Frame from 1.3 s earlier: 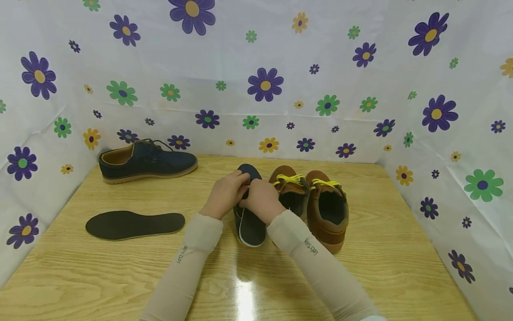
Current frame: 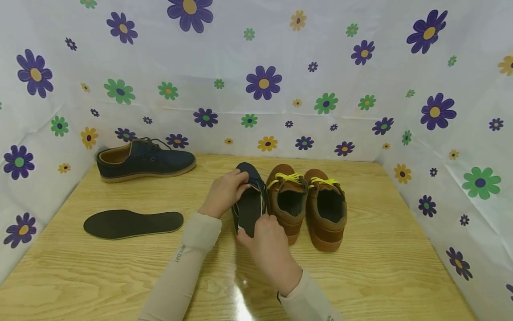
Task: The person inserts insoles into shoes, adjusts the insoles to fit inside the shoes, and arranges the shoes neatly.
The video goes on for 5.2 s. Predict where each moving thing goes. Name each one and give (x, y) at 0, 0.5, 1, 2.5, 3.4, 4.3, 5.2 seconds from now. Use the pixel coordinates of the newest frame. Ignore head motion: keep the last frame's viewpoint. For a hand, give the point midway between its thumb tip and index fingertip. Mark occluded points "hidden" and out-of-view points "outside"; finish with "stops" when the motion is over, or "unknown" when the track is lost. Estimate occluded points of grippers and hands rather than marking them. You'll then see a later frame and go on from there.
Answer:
black insole: (250, 210) (248, 207) (246, 202) (244, 201) (243, 202) (243, 203) (247, 197)
right hand: (242, 225) (242, 214) (238, 209) (239, 210) (244, 207) (239, 209) (236, 212)

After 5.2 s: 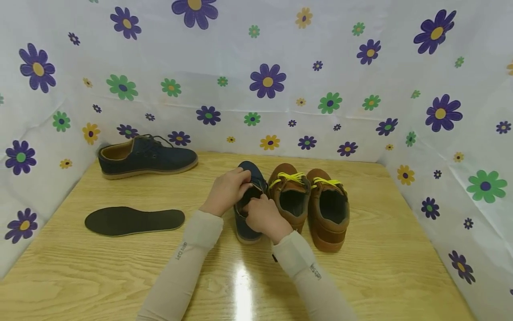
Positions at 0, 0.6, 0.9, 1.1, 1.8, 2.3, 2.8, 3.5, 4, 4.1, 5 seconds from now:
left hand: (241, 184) (241, 186) (239, 186) (237, 187) (206, 183) (148, 151) (116, 136) (100, 142) (105, 151) (106, 152) (112, 160)
right hand: (238, 211) (244, 202) (251, 197) (251, 198) (248, 203) (249, 203) (249, 203) (251, 202) (252, 202) (252, 202) (257, 201)

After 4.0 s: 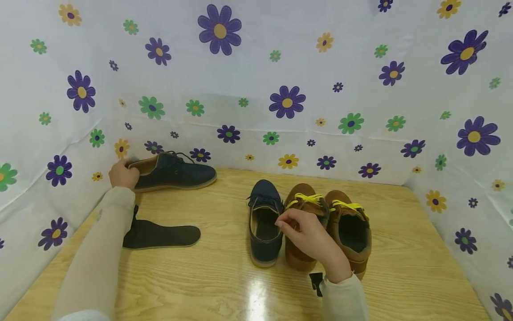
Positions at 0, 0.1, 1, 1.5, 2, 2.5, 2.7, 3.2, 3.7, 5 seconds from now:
navy blue shoe: (171, 172) (170, 173) (169, 178) (177, 182) (193, 189) (209, 199) (213, 202) (221, 207) (227, 212) (228, 214)
left hand: (132, 164) (133, 165) (137, 173) (145, 179) (159, 186) (179, 195) (189, 199) (202, 212) (206, 221) (211, 225)
right hand: (268, 220) (268, 221) (273, 219) (273, 220) (274, 219) (275, 220) (275, 220) (278, 219) stops

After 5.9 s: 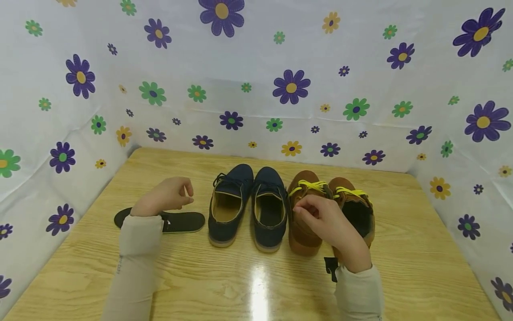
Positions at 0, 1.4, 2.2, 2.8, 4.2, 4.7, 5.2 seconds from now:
black insole: (169, 221) (146, 217) (190, 190) (214, 157) (322, 175) (329, 170) (283, 194)
left hand: (190, 197) (189, 207) (182, 169) (175, 153) (264, 207) (264, 216) (243, 185)
right hand: (285, 209) (287, 208) (285, 208) (275, 213) (292, 180) (301, 178) (270, 205)

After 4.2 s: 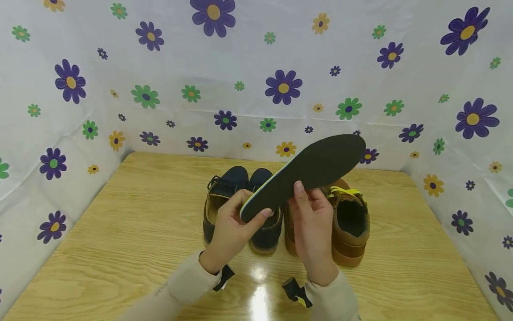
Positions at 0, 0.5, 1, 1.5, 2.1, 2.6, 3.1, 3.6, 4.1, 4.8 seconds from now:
black insole: (305, 174) (312, 169) (261, 195) (258, 198) (259, 192) (264, 192) (251, 212) (256, 215) (257, 213) (274, 210)
left hand: (257, 208) (258, 218) (235, 187) (236, 189) (239, 184) (221, 169) (237, 207) (243, 210) (248, 208) (215, 182)
right hand: (285, 180) (293, 179) (263, 206) (266, 205) (265, 196) (266, 202) (252, 213) (254, 212) (257, 214) (262, 206)

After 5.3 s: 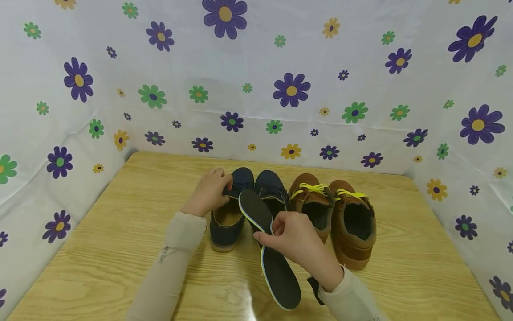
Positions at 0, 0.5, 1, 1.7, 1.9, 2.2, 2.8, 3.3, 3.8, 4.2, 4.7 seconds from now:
black insole: (269, 247) (252, 254) (240, 243) (231, 237) (229, 234) (228, 232) (227, 236) (228, 216) (228, 219) (227, 215) (226, 212)
right hand: (256, 230) (239, 236) (229, 225) (218, 217) (218, 215) (218, 210) (215, 216) (217, 241) (221, 245) (219, 239) (218, 229)

